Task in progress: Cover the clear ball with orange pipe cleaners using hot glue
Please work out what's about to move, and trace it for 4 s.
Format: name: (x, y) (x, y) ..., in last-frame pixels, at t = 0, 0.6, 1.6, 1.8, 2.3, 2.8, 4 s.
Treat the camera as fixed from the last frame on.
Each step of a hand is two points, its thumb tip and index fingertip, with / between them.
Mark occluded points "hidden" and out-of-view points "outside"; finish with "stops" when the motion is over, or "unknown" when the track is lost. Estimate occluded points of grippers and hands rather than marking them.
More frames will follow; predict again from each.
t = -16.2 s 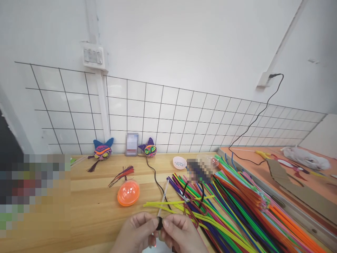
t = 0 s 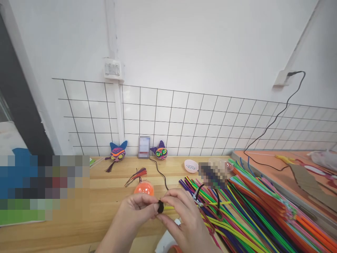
left hand: (162, 205)/(160, 205) (162, 204)/(158, 202) (161, 200)/(159, 196) (161, 201)/(158, 197) (159, 198)/(161, 205) (161, 197)/(161, 210) (164, 203)/(160, 213)
right hand: (162, 213)/(161, 203) (162, 211)/(160, 203) (166, 208)/(163, 201) stops

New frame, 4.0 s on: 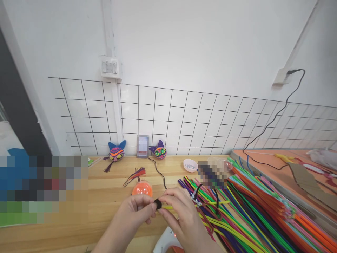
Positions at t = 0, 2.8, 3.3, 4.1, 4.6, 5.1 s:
right hand: (162, 207)/(158, 202) (166, 213)/(159, 206) (164, 215)/(160, 207) (165, 210)/(160, 202) (164, 207)/(159, 203) (163, 206)/(157, 204)

